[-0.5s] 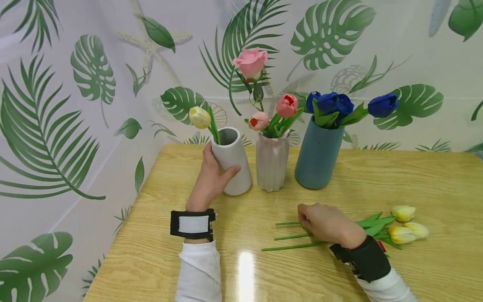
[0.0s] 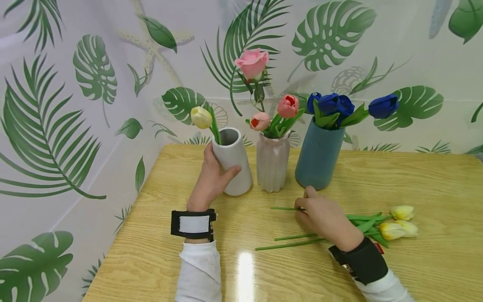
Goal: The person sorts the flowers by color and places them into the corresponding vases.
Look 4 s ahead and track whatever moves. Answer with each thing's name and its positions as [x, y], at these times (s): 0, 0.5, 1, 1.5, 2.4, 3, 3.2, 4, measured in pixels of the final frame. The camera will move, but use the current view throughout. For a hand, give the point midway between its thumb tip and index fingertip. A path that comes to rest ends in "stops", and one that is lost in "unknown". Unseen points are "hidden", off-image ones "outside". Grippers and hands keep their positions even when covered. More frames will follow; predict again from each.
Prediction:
yellow tulip: [349, 217] [325, 202] [332, 206] [330, 199] [353, 199] [356, 252] [337, 257] [286, 210]
right hand: [298, 206] [286, 187] [301, 189] [299, 189] [295, 195] [285, 205] [281, 203] [255, 162]

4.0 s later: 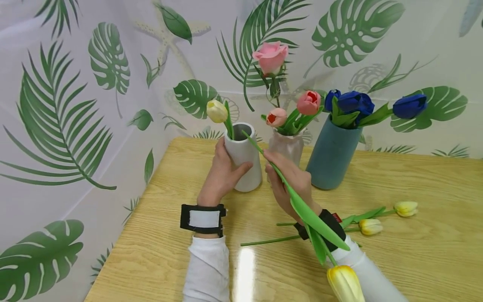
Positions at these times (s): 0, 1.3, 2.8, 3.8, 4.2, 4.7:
yellow tulip: [302, 210] [222, 121] stops
yellow tulip: [314, 235] [314, 235] [314, 235] [323, 228] [317, 222] [311, 219]
right hand: [270, 159] [256, 131] [278, 210] [277, 224] [270, 212] [270, 206]

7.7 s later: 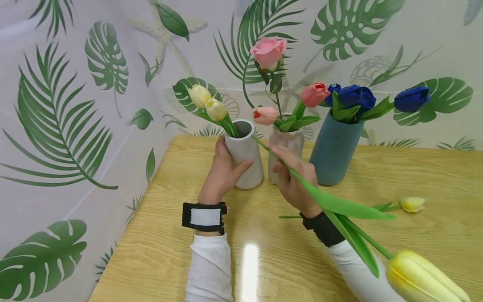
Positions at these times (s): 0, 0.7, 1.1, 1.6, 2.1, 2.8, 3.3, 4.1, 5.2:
yellow tulip: [340, 214] [301, 104] [251, 67] [227, 105] stops
yellow tulip: [356, 213] [356, 213] [356, 213] [356, 213] [356, 213] [356, 213] [358, 214] [354, 211] [336, 203]
right hand: [276, 156] [261, 121] [251, 116] [256, 131] [268, 183] [307, 207] [312, 214] [306, 204] [301, 200]

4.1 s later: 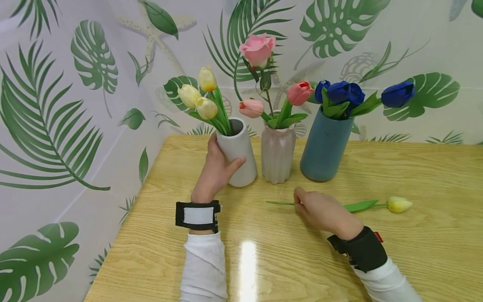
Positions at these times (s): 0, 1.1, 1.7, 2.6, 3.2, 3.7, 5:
yellow tulip: [345, 206] [328, 199] [325, 198] [317, 199] [313, 198] [314, 199] [296, 188]
right hand: [299, 201] [294, 196] [294, 196] [294, 199] [294, 197] [294, 199] [285, 184]

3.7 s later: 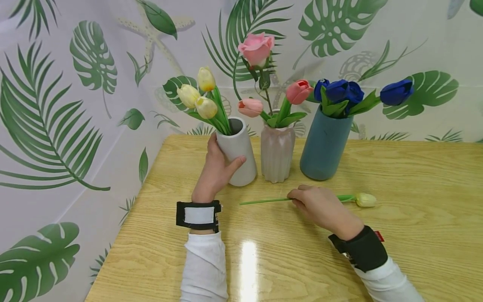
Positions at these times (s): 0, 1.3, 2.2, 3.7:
yellow tulip: [314, 198] [295, 187] [294, 183] [263, 85]
right hand: [294, 198] [284, 183] [285, 181] [250, 115]

